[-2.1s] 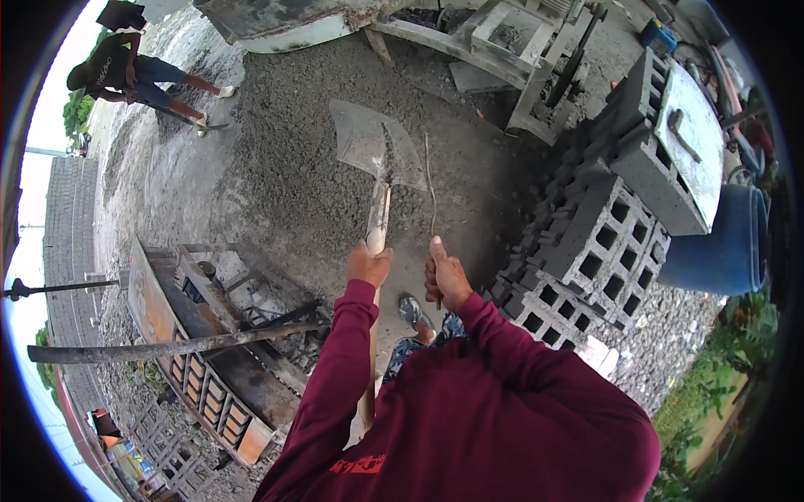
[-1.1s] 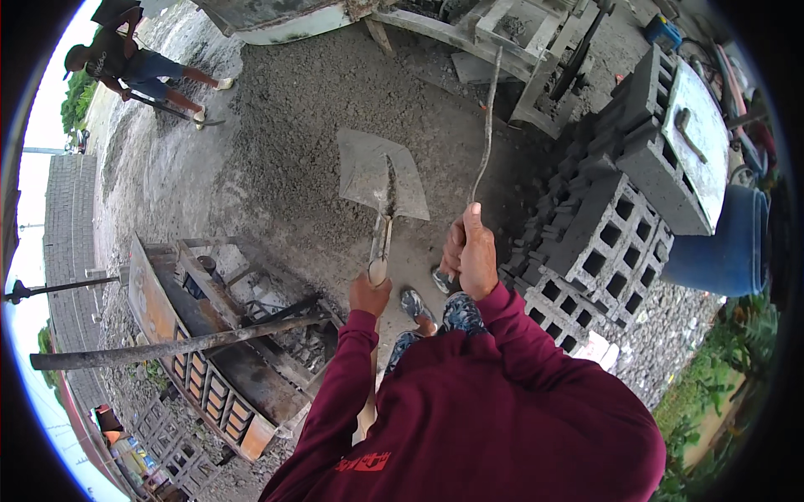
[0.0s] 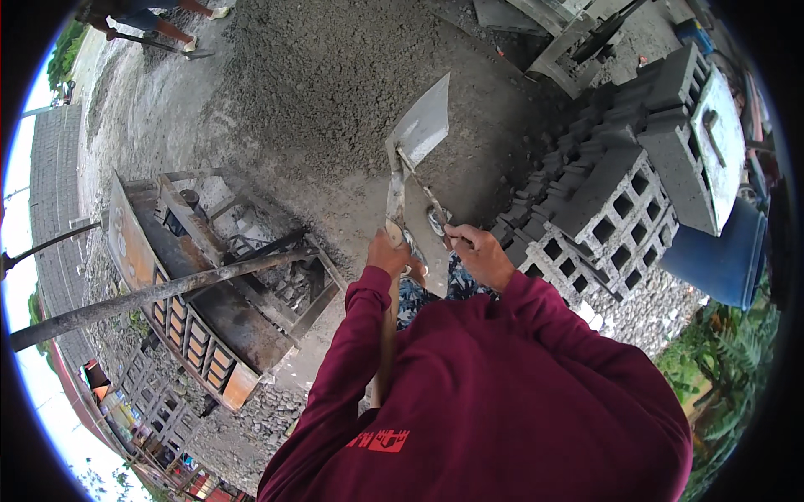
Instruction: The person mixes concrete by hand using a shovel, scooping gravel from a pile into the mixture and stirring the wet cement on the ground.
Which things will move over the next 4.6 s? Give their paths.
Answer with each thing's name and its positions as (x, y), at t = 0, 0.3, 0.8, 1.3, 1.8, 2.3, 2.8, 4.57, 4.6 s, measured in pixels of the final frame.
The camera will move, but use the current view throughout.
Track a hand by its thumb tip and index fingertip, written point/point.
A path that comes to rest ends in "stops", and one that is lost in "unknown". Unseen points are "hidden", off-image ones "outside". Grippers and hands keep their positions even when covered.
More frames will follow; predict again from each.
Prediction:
square shovel with wooden shaft and red grip: (394, 230) (387, 228) (381, 224) (389, 214) stops
thin bent metal rod: (435, 203) (423, 203) (419, 214) (450, 186) (442, 196) (432, 190) (444, 207) (424, 190) (419, 194)
left hand: (404, 244)/(395, 241) (398, 240)/(393, 239) (398, 238)/(396, 242) (403, 228)/(399, 229) (399, 234)/(393, 232) (408, 227)/(406, 228) (403, 232)/(401, 238) stops
right hand: (455, 239)/(449, 229) (444, 241)/(435, 233) (454, 257)/(442, 249) (472, 221)/(462, 212) (475, 242)/(465, 226) (452, 234)/(441, 224) (480, 261)/(469, 250) (442, 237)/(431, 230) (440, 237)/(429, 231)

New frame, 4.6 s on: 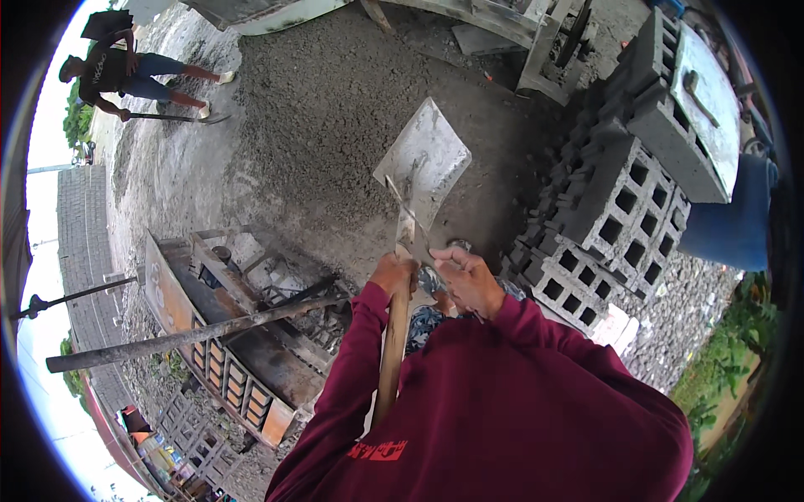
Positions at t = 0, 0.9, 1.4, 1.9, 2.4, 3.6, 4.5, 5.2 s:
square shovel with wooden shaft and red grip: (403, 248) (425, 245) (405, 253) (396, 255) (392, 260) (394, 263) (395, 258) (384, 257)
thin bent metal rod: (420, 226) (433, 226) (424, 228) (442, 236) (434, 239) (391, 216) (422, 210) (461, 237)
left hand: (416, 263)/(412, 268) (437, 261)/(438, 266) (415, 263)/(411, 267) (409, 264)/(405, 267) (408, 272)/(403, 274) (404, 265)/(408, 272) (410, 269)/(410, 275) (389, 265)/(392, 272)
right hand: (441, 263)/(433, 258) (454, 268)/(445, 261) (439, 249)/(432, 248) (461, 256)/(453, 254) (457, 259)/(447, 259) (407, 250)/(404, 247) (445, 244)/(440, 238) (500, 278)/(489, 274)

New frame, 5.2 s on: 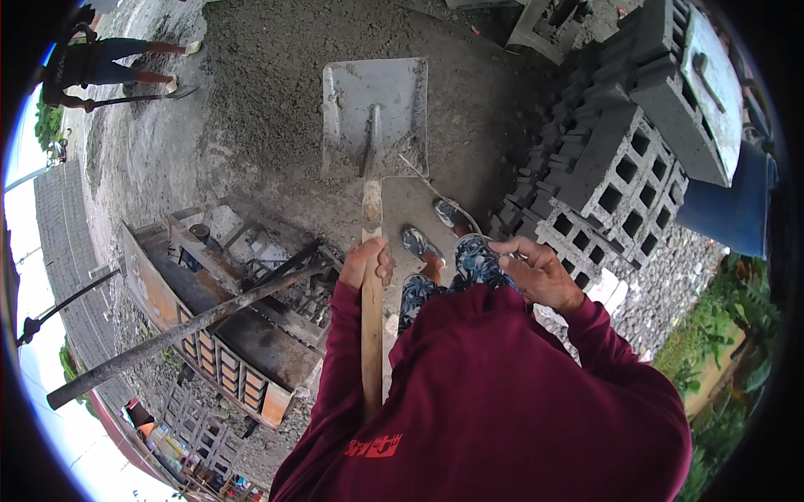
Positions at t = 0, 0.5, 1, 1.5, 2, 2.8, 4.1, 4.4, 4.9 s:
square shovel with wooden shaft and red grip: (372, 232) (363, 232) (362, 226) (359, 223) (361, 225) (362, 222) (329, 227) (318, 201) (326, 203)
thin bent metal rod: (460, 211) (431, 216) (416, 232) (398, 221) (391, 233) (385, 218) (442, 80) (398, 181) (410, 147)
left hand: (378, 241)/(382, 248) (376, 245)/(375, 248) (380, 238)/(377, 242) (377, 232)/(374, 233) (382, 236)/(375, 238) (382, 228)/(378, 231) (341, 226)/(343, 229) (334, 187)/(333, 192) (335, 188)/(339, 193)
right hand: (505, 257)/(491, 251) (457, 251)/(449, 244) (445, 271)/(442, 260) (415, 250)/(410, 243) (400, 255)/(396, 250) (395, 235)/(391, 232) (454, 91)/(441, 87) (420, 206)/(424, 229) (406, 208)/(416, 232)

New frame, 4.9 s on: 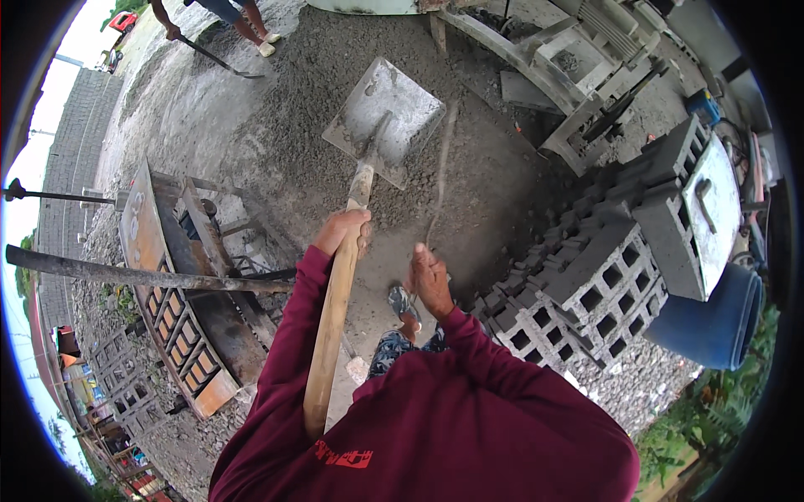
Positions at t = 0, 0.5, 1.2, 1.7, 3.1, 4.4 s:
square shovel with wooden shaft and red grip: (353, 223) (354, 234) (355, 260) (358, 255) (390, 263) (319, 287)
thin bent metal rod: (438, 201) (394, 247) (434, 171) (402, 192) (411, 196) (574, 325)
left hand: (366, 213)/(366, 219) (361, 234)/(366, 239) (365, 266)/(354, 256) (367, 273)/(343, 249) (396, 271)/(377, 250) (320, 294)/(326, 300)
right hand: (419, 249)/(420, 273) (419, 270)/(411, 293) (455, 239)/(459, 273) (428, 233)/(438, 270) (426, 241)/(441, 269) (579, 302)/(593, 306)

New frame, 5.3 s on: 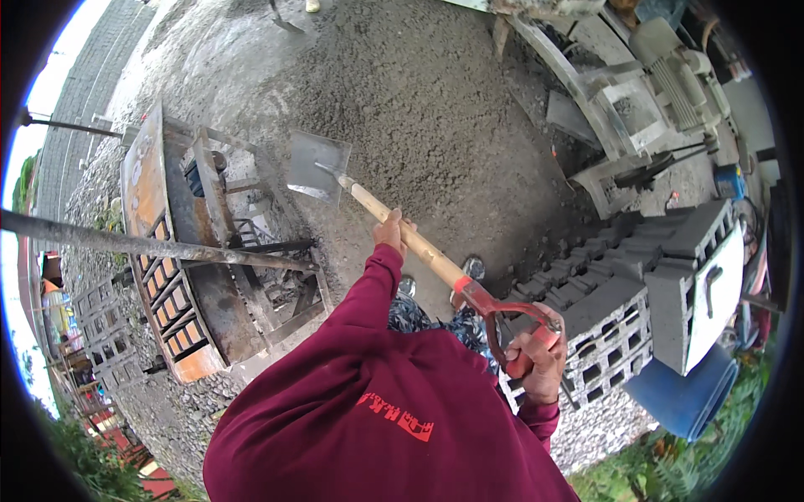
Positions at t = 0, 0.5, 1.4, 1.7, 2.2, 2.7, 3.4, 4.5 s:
square shovel with wooden shaft and red grip: (402, 232) (485, 305) (361, 213) (321, 147) (404, 246) (424, 252) (288, 149) (450, 162)
left hand: (394, 207)/(394, 215) (495, 308)/(493, 310) (369, 205)/(368, 208) (311, 136)/(299, 143) (408, 239)/(406, 242) (430, 249)/(430, 251) (282, 148)/(273, 153) (458, 155)/(454, 157)
right hand: (531, 336)/(539, 309) (554, 453)/(553, 450) (453, 334)/(449, 335) (413, 206)/(405, 205) (518, 336)/(508, 337) (524, 340)/(515, 343) (380, 205)/(368, 208) (554, 243)/(547, 240)

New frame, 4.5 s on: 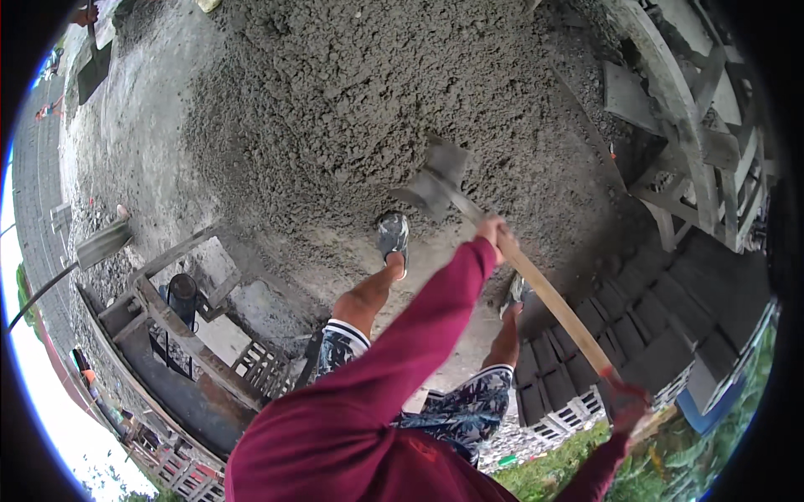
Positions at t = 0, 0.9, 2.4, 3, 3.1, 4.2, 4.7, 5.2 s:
square shovel with wooden shaft and red grip: (513, 254) (284, 281) (359, 279) (381, 352) (501, 344) (421, 296) (299, 304) (559, 346)
left hand: (521, 233)/(517, 240) (245, 244)/(241, 252) (350, 244)/(351, 247) (311, 285)/(310, 286) (491, 311)/(487, 314) (426, 271)/(423, 272) (208, 243)/(203, 250) (563, 330)/(561, 333)
right hand: (632, 392)/(627, 389) (497, 337)/(489, 345) (527, 426)/(517, 425) (569, 408)/(567, 402) (579, 459)/(576, 458) (536, 463)/(528, 458) (526, 349)/(516, 350) (632, 469)/(624, 467)

